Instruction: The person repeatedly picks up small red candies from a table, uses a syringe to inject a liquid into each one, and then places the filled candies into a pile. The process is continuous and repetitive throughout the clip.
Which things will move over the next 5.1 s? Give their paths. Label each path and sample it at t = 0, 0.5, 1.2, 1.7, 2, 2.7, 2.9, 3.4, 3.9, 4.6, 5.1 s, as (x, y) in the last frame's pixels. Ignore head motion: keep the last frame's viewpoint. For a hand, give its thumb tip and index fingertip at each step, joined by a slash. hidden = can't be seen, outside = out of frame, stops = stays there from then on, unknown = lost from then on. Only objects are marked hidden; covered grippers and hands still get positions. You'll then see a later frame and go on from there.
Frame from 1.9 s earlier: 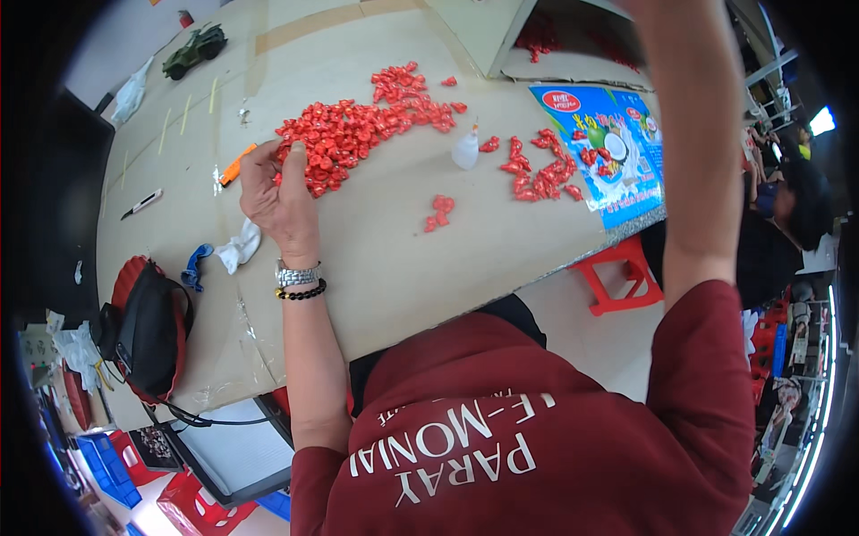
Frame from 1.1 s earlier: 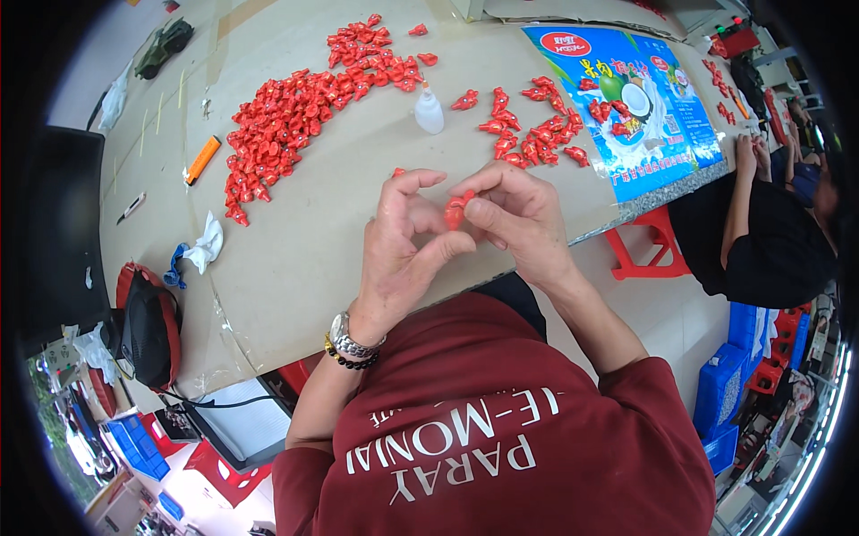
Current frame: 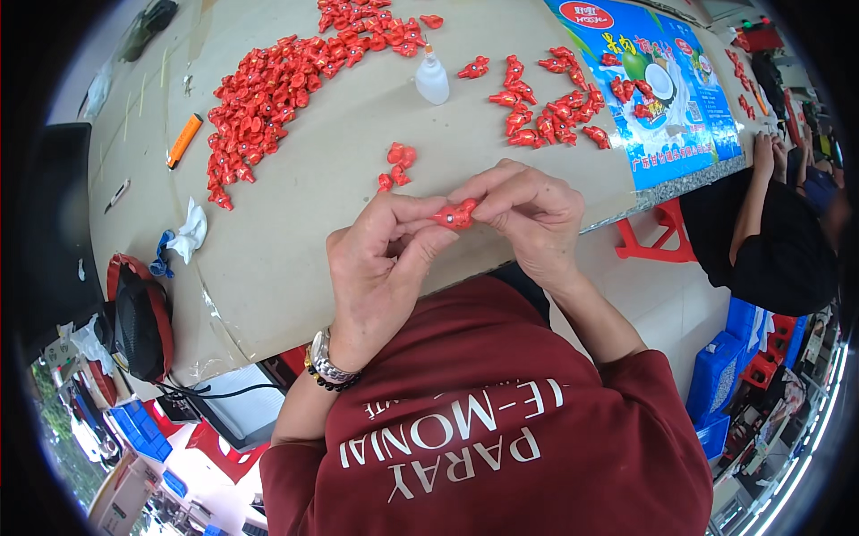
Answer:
small translucent squeeze bottle with needle tip: (432, 80) (432, 80) (432, 80) (469, 70) (473, 137) (459, 248) (449, 256) (440, 255) (442, 255) (443, 241) (437, 244)
red two-part candy-like figure: (456, 214) (560, 99) hidden hidden hidden hidden hidden hidden hidden hidden hidden
small red tapered candy-like piece: hidden hidden hidden (326, 107) (338, 187) (358, 245) (362, 244) (363, 245) (359, 243) (360, 238) (364, 235)
left hand: (441, 228)/(436, 209) (375, 167)/(364, 153) (405, 58)/(404, 47) (311, 104)/(342, 93) (319, 193)/(351, 164) (334, 240)/(368, 232) (336, 240)/(370, 235) (339, 239)/(372, 238) (335, 240)/(373, 232) (332, 236)/(374, 223) (339, 236)/(374, 222)
right hand: (473, 211)/(481, 214) (577, 110)/(575, 105) (447, 114)/(453, 46) (462, 87)/(457, 38) (468, 162)/(476, 97) (466, 262)/(472, 228) (453, 270)/(458, 243) (445, 269)/(448, 242) (447, 269)/(455, 241) (445, 255)/(453, 231) (438, 263)/(445, 234)

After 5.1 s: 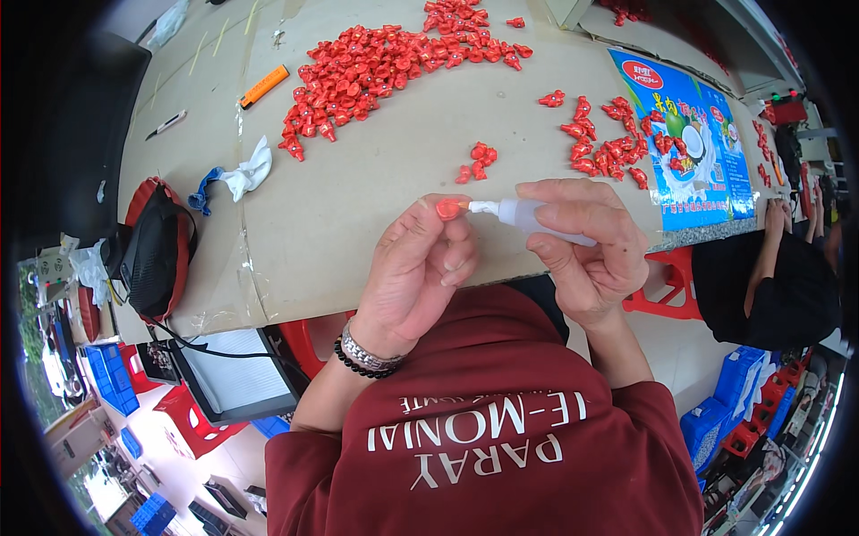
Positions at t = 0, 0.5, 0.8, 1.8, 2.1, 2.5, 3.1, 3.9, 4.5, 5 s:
small translucent squeeze bottle with needle tip: (534, 216) (532, 212) (537, 211) (530, 206) (554, 189) (547, 189) (527, 198) (525, 202) (523, 204) (521, 210)
small red tapered candy-like piece: (448, 208) (447, 207) (445, 204) (447, 202) (444, 197) (437, 192) (438, 193) (435, 194) stops
left hand: (425, 203)/(460, 199) (421, 200)/(459, 199) (419, 198)/(458, 198) (422, 196)/(459, 200) (422, 193)/(454, 190) (415, 193)/(443, 181) (420, 198)/(441, 191) (422, 199)/(434, 194) (423, 203)/(428, 192) (418, 202)/(416, 188)
right hand: (528, 235)/(546, 208) (527, 230)/(545, 206) (532, 227)/(553, 203) (528, 222)/(546, 195) (552, 204)/(578, 175) (549, 201)/(575, 173) (521, 213)/(541, 185) unknown

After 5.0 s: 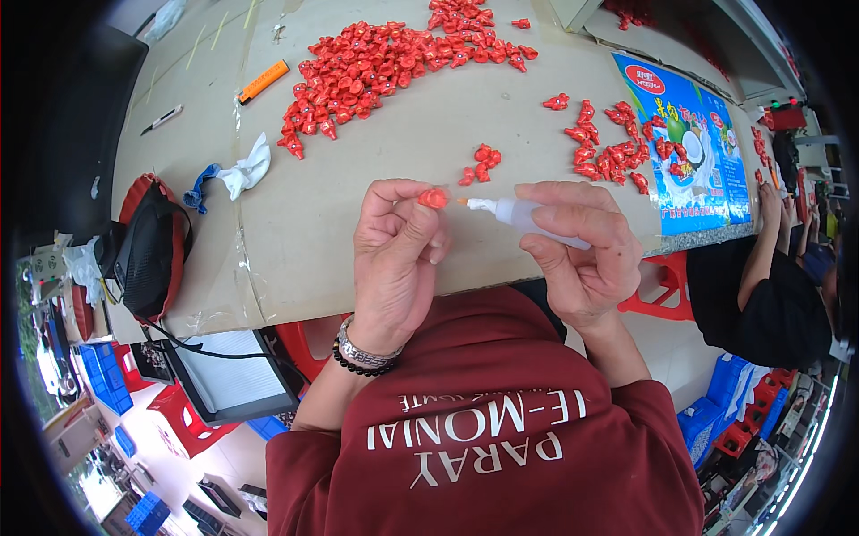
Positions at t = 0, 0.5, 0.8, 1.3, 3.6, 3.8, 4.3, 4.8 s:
small translucent squeeze bottle with needle tip: (530, 216) (531, 213) (525, 211) (537, 206) (506, 256) (513, 255) (521, 235) (519, 241)
small red tapered candy-like piece: (434, 198) (436, 197) (435, 197) (435, 197) (437, 227) (439, 228) (446, 231) (448, 236)
small red rounded candy-like piece: (482, 173) (482, 173) (482, 173) (482, 173) (443, 231) (447, 231) (459, 235) (458, 239)
left hand: (424, 204)/(421, 190) (424, 200)/(433, 194) (423, 200)/(435, 194) (419, 199)/(436, 197) (429, 230)/(432, 225) (430, 233)/(433, 229) (437, 240)/(435, 240) (444, 242)/(439, 244)
right hand: (521, 233)/(544, 214) (522, 227)/(548, 210) (516, 223)/(538, 205) (531, 220)/(561, 191) (458, 246)/(466, 225) (459, 248)/(466, 226) (462, 247)/(468, 223) (459, 253)/(469, 232)

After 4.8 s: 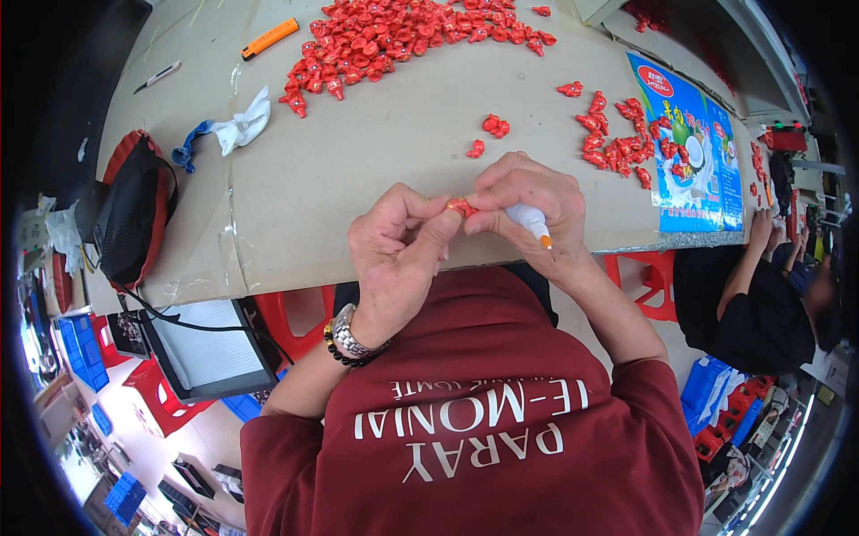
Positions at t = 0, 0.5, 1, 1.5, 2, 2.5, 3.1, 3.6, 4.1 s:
small translucent squeeze bottle with needle tip: (529, 218) (527, 173) (519, 218) (507, 220) (508, 214) (500, 211) (524, 183) (521, 191) (538, 200)
small red rounded candy-like piece: (468, 209) (473, 193) (456, 199) (449, 203) (449, 200) (443, 194) (464, 197) (464, 199) (470, 195)
left hand: (451, 213)/(445, 214) (471, 219)/(462, 182) (453, 228)/(441, 197) (441, 222)/(433, 201) (442, 218)/(435, 201) (433, 205)/(432, 190) (428, 184)/(440, 208) (434, 184)/(439, 215) (449, 203)/(442, 190)
right hand: (465, 226)/(479, 204) (474, 201)/(479, 175) (463, 230)/(462, 183) (452, 233)/(453, 193) (451, 231)/(455, 189) (445, 224)/(454, 184) (471, 199)/(473, 187) (469, 201)/(471, 195) (481, 202)/(488, 184)

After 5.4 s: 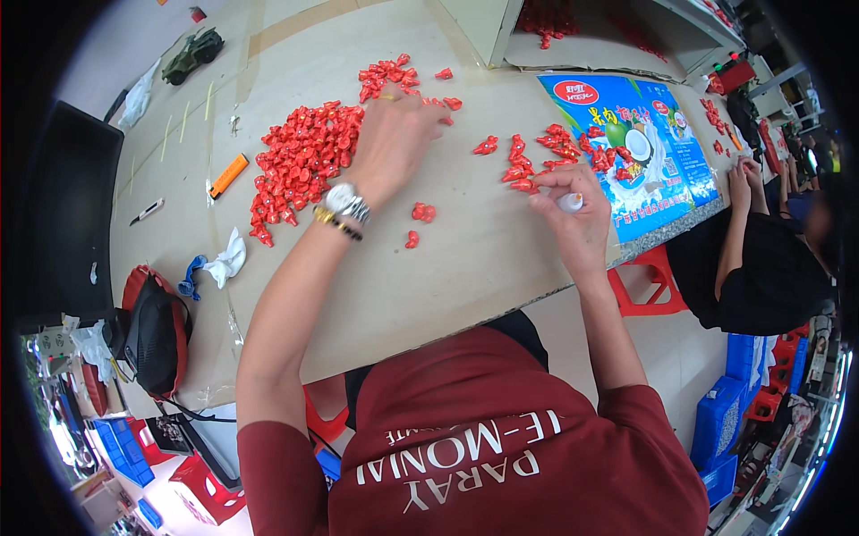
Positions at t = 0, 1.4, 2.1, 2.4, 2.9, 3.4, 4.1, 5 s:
small translucent squeeze bottle with needle tip: (570, 202) (494, 270) (467, 291) (465, 292) (472, 289) stops
left hand: (432, 132)/(433, 119) (369, 272)/(390, 282) (376, 273)/(407, 283) (375, 272)/(406, 286) (381, 274)/(408, 285) (381, 272)/(408, 287) (385, 278)/(405, 289) (380, 279)/(400, 282)
right hand: (539, 202)/(543, 185) (495, 287)/(512, 250) (470, 307)/(476, 280) (467, 307)/(473, 282) (473, 306)/(480, 281) (467, 308)/(480, 286) (468, 299)/(476, 284) (469, 298)/(479, 289)

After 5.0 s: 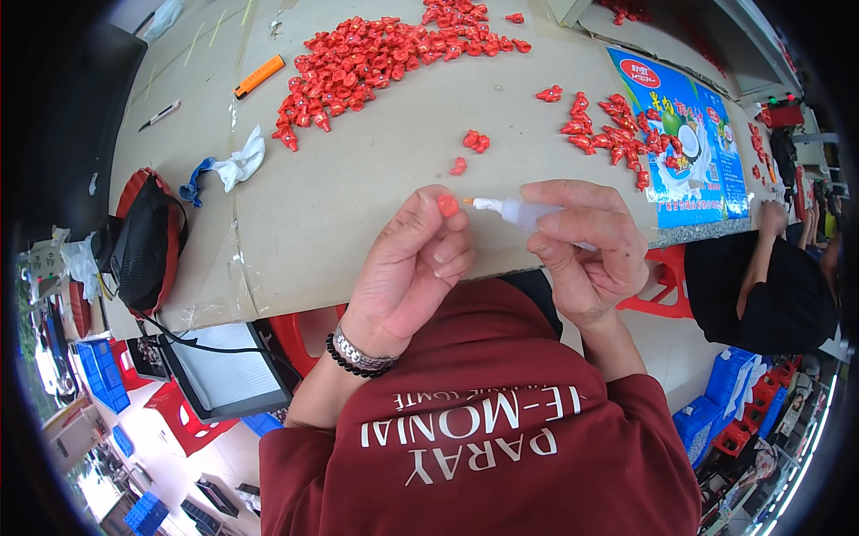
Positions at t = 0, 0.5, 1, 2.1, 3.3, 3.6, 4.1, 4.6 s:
small translucent squeeze bottle with needle tip: (537, 217) (536, 216) (543, 221) (536, 228) (516, 159) (537, 183) (552, 172) (562, 202)
small red tapered candy-like piece: (447, 205) (446, 202) (439, 201) (434, 207) (411, 202) (430, 206) (455, 211) (451, 208)
small red rounded candy-like piece: (481, 143) (481, 143) (481, 143) (481, 143) hidden hidden (495, 193) (485, 194)
left hand: (423, 197)/(445, 204) (421, 200)/(447, 201) (420, 202)/(432, 190) (429, 218)/(416, 196) (391, 201)/(412, 203) (415, 205)/(428, 201) (440, 211)/(451, 206) (434, 207)/(447, 205)
right hand: (531, 232)/(548, 223) (528, 231)/(547, 222) (534, 236)/(556, 227) (528, 245)/(553, 232) (508, 154)/(507, 144) (527, 170)/(520, 158) (500, 183)/(503, 174) (498, 212)/(504, 198)

